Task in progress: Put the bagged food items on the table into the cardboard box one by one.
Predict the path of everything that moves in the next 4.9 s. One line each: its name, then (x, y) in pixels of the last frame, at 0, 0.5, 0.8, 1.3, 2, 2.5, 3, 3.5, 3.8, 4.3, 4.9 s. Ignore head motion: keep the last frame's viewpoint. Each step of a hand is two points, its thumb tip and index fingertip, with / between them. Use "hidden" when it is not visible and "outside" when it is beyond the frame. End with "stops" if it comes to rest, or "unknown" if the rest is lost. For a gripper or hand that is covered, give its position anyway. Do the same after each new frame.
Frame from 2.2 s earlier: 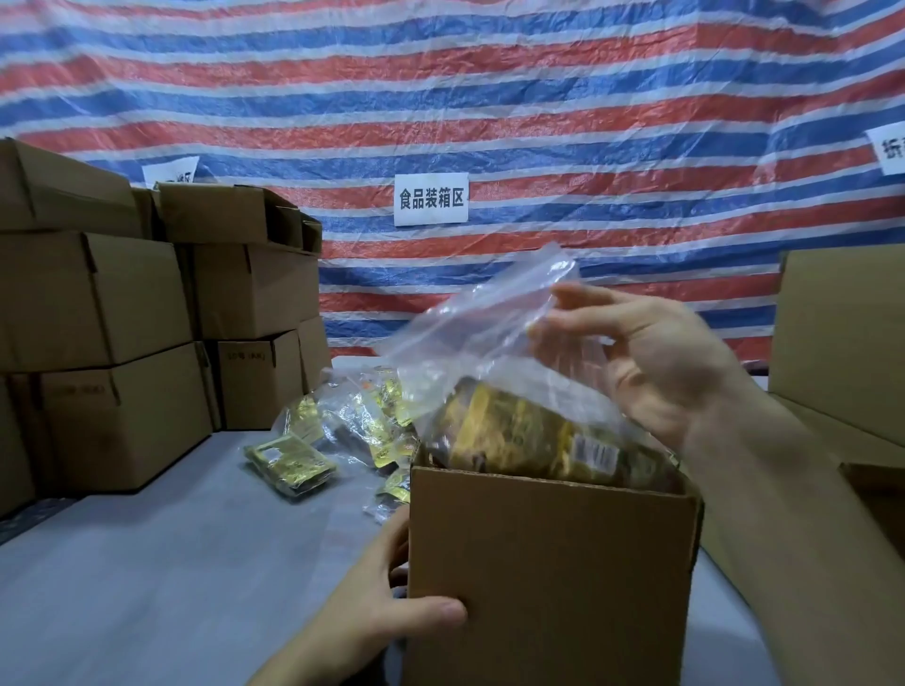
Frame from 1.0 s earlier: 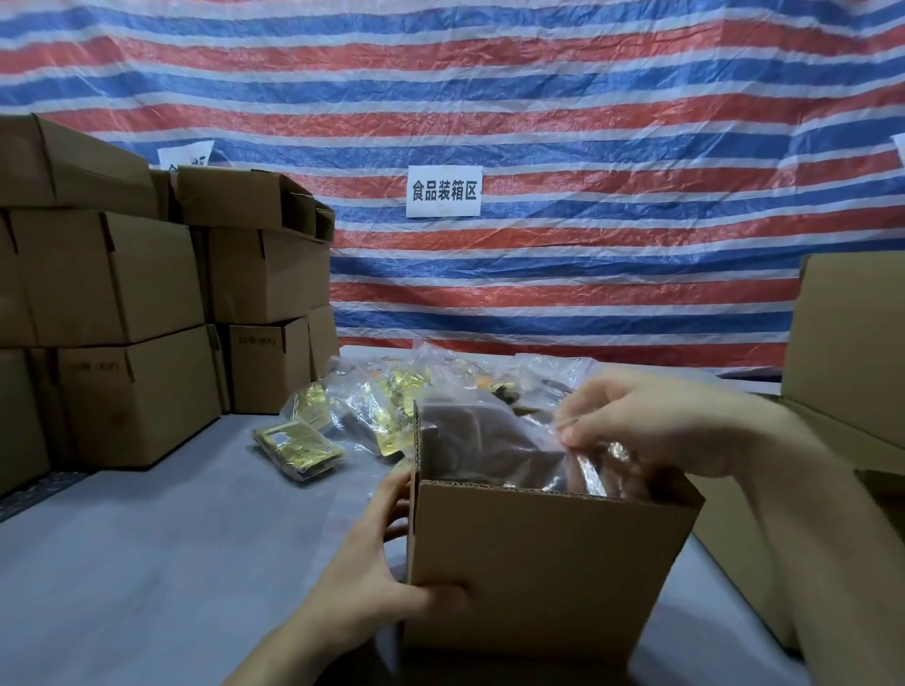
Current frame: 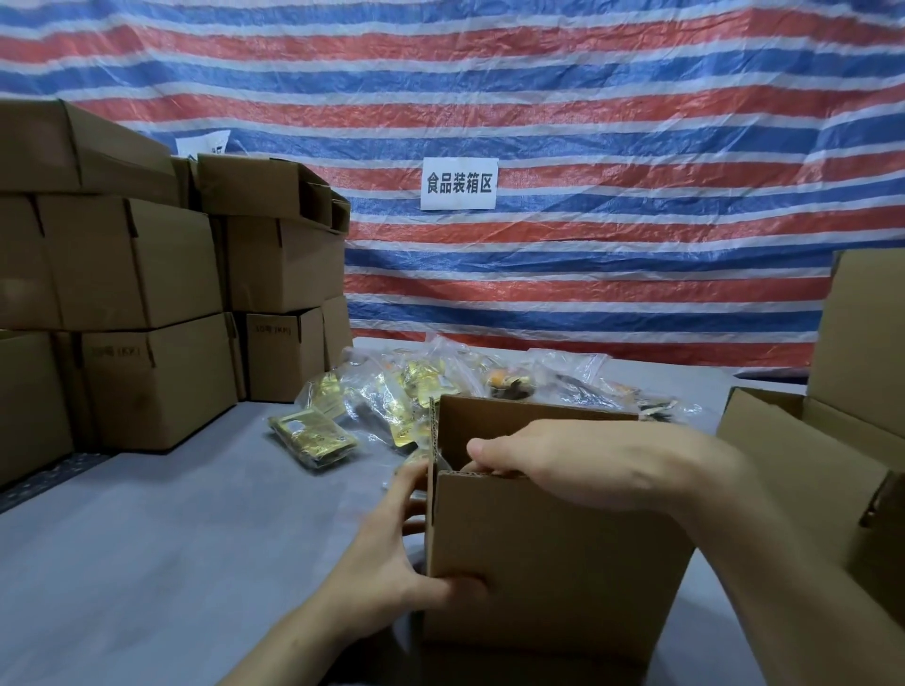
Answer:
open cardboard box: (554, 545) (557, 551) (495, 503) (443, 496) (449, 499) (453, 498) (462, 499) (472, 503) (488, 508) (525, 526) (555, 547)
clear bag of gold food packets: hidden hidden hidden hidden (560, 470) (596, 500) (613, 536) (623, 546) (634, 526) (690, 304) (544, 397)
left hand: (479, 588)/(456, 466) (479, 586)/(460, 467) (429, 555)/(419, 459) (372, 518)/(396, 458) (391, 512)/(409, 465) (390, 521)/(409, 470) (400, 521)/(415, 469) (411, 526)/(415, 463) (429, 549)/(422, 466) (453, 573)/(436, 467) (472, 595)/(454, 476)
right hand: (459, 434)/(459, 489) (457, 427)/(479, 507) (626, 287)/(591, 326) (571, 511)/(513, 498) (530, 511)/(509, 505) (618, 472)/(623, 499) (598, 484)/(608, 489) (625, 503)/(633, 493) (600, 451)/(621, 457) (767, 244)/(750, 278) (571, 307)/(567, 291)

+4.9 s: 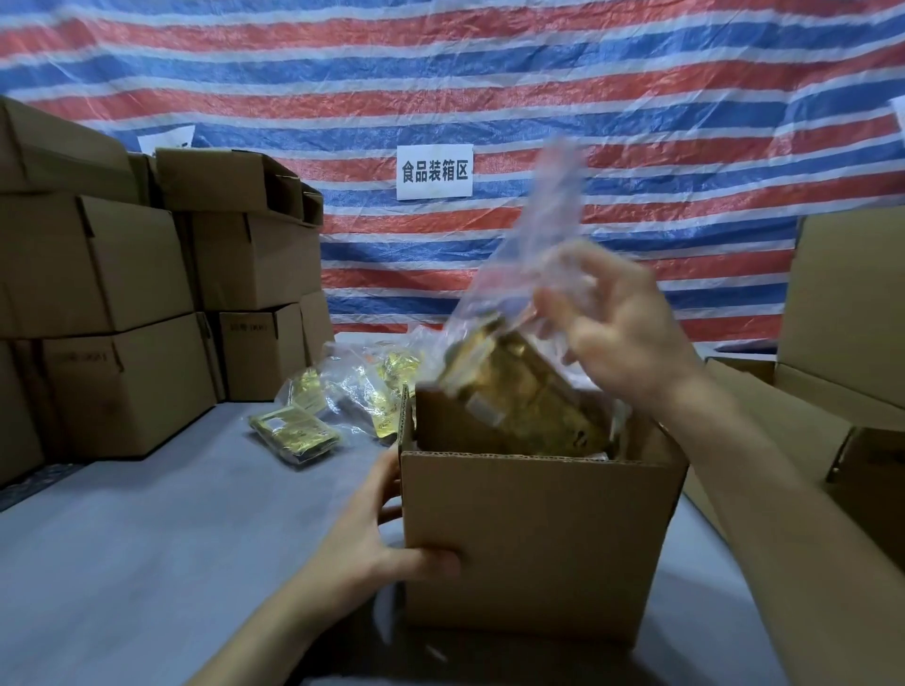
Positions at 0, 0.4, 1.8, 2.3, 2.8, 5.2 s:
open cardboard box: (534, 523) (540, 527) (541, 529) (538, 526) (538, 526) outside
clear bag of gold food packets: (516, 375) (517, 417) (516, 417) (465, 436) (462, 434) outside
left hand: (452, 575)/(434, 461) (456, 568)/(437, 464) (456, 568)/(439, 469) (454, 567)/(438, 467) (454, 565)/(438, 461) (844, 586)/(854, 625)
right hand: (537, 282)/(533, 266) (528, 420)/(543, 404) (513, 360)/(516, 356) (479, 386)/(494, 461) (473, 394)/(493, 465) outside

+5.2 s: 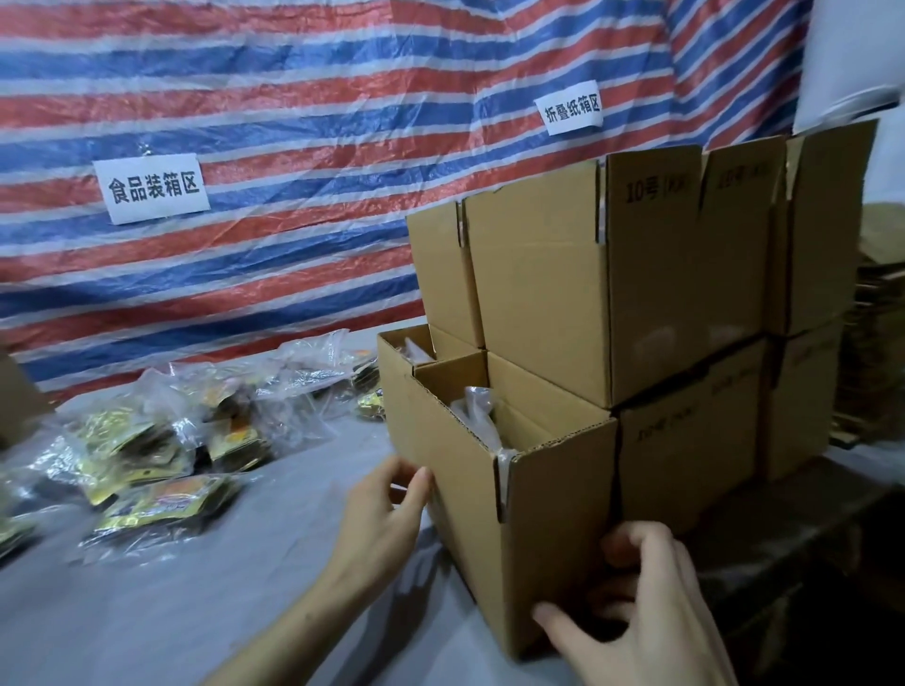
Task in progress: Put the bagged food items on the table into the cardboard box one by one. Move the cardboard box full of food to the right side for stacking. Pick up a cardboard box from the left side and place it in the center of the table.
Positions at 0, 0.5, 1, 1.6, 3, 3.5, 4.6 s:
open cardboard box: (512, 495) (313, 477) stops
open cardboard box: hidden hidden hidden outside outside (55, 565) (26, 551)
left hand: (424, 471)/(429, 493) (438, 485)/(438, 483) (289, 602)/(294, 597) outside outside outside outside
right hand: (511, 612)/(593, 539) (496, 583)/(547, 544) (82, 511)/(97, 512) (131, 532)/(140, 583) (133, 537)/(139, 578) (213, 446)/(192, 457) (224, 507)/(225, 492)

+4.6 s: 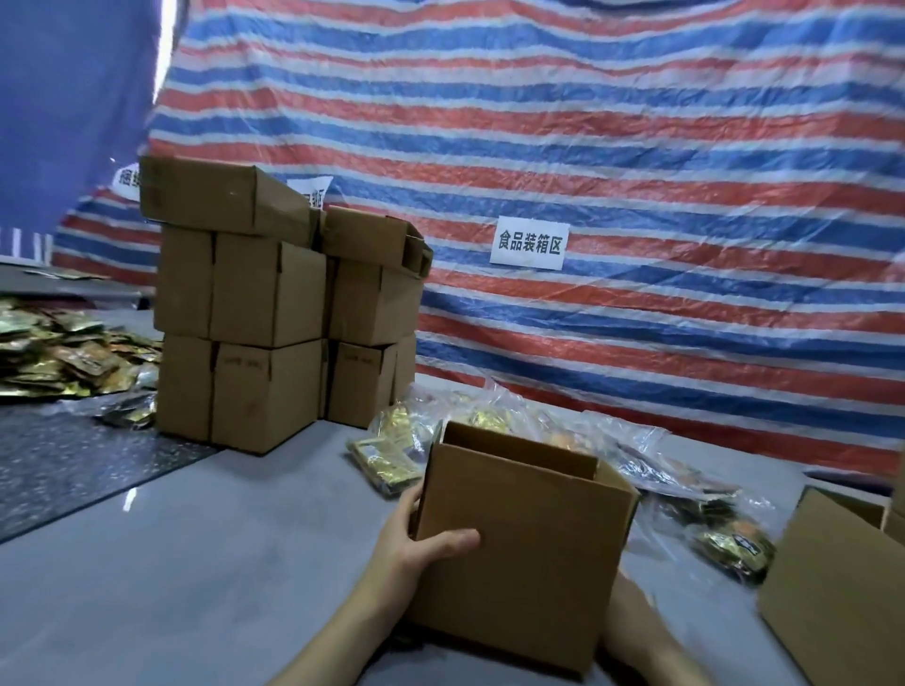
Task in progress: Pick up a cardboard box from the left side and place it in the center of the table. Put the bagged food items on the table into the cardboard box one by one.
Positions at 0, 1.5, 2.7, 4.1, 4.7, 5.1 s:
open cardboard box: (520, 545) (507, 536) (512, 527) (582, 590) (603, 606) (599, 608)
clear bag of gold and orange food packets: hidden (634, 631) (620, 579) (704, 421) (675, 387) (566, 471)
left hand: (485, 540)/(455, 485) (460, 527)/(450, 490) (480, 536)/(433, 467) (527, 595)/(496, 515) (529, 619)/(512, 529) (530, 618)/(512, 531)
right hand: (579, 575)/(572, 555) (740, 572)/(728, 577) (615, 619)/(664, 580) (787, 339)/(777, 377) (816, 319)/(761, 320) (590, 493)/(600, 468)

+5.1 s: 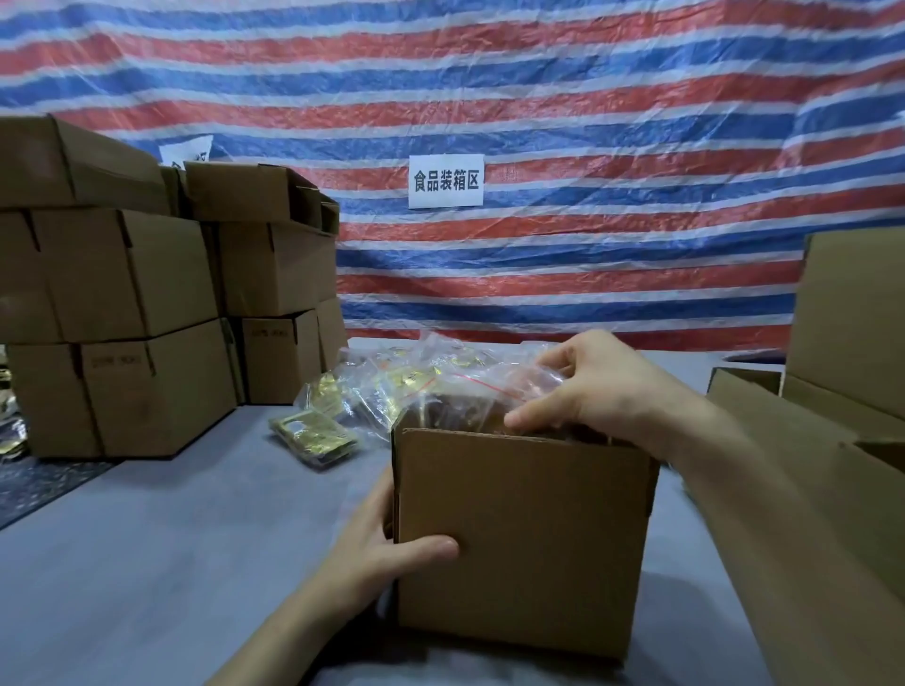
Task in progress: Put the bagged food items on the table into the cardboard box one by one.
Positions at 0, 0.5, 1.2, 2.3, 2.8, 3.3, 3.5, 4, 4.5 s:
open cardboard box: (520, 530) (521, 531) (520, 528) (525, 528) (522, 529) (527, 536) (528, 543) (499, 525) (417, 479)
clear bag of gold and orange food packets: (481, 403) (493, 411) (495, 404) (558, 439) (457, 429) hidden hidden hidden hidden
left hand: (458, 557)/(439, 475) (465, 548)/(437, 470) (455, 549)/(440, 475) (458, 566)/(439, 476) (469, 557)/(439, 470) (461, 559)/(439, 473) (462, 561)/(443, 475) (436, 563)/(430, 484) (374, 503)/(366, 447)
right hand: (495, 419)/(511, 392) (524, 389)/(533, 404) (520, 397)/(537, 417) (555, 440)/(549, 446) (494, 403)/(523, 430) (419, 438)/(451, 483) (423, 487)/(480, 502) (492, 328)/(480, 392) (566, 455)/(558, 440)

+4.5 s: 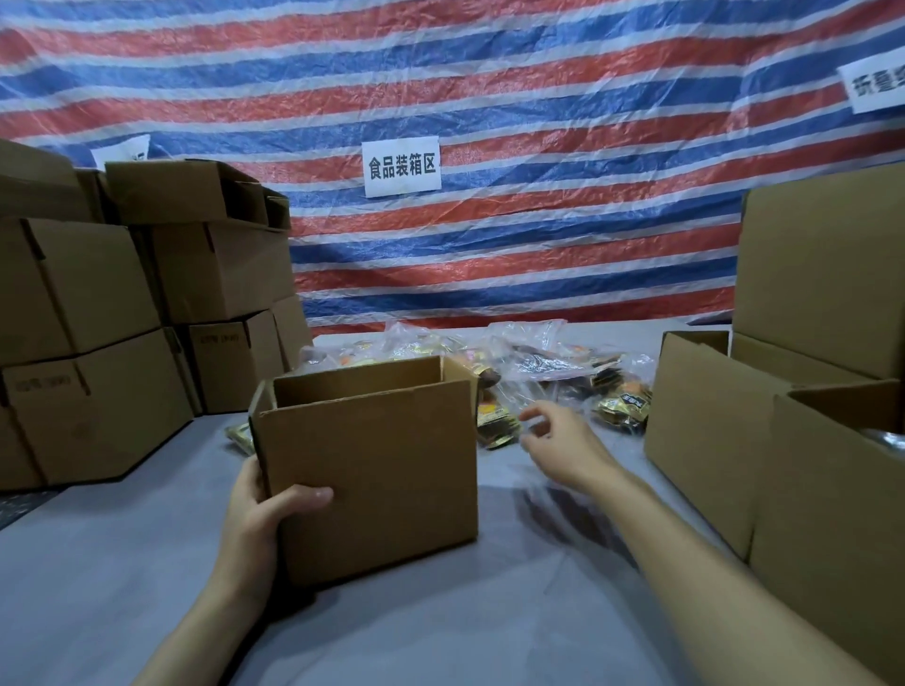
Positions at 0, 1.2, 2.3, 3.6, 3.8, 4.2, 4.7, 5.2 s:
open cardboard box: (371, 474) (395, 473) (413, 483) (463, 503) (461, 504) (461, 503) (479, 508) (477, 510)
clear bag of gold food packets: (499, 421) (499, 421) (545, 445) (450, 367) (439, 366) (439, 364) (456, 395) (447, 377)
left hand: (323, 504)/(316, 446) (354, 516)/(342, 444) (362, 536)/(358, 454) (398, 552)/(385, 463) (400, 547)/(386, 461) (392, 546)/(384, 465) (402, 553)/(392, 469) (408, 540)/(397, 458)
right hand: (526, 433)/(518, 418) (534, 393)/(536, 400) (526, 425)/(530, 424) (474, 330)/(458, 357) (464, 347)/(450, 344) (482, 322)/(479, 340) (512, 392)/(513, 391) (476, 345)/(449, 299)

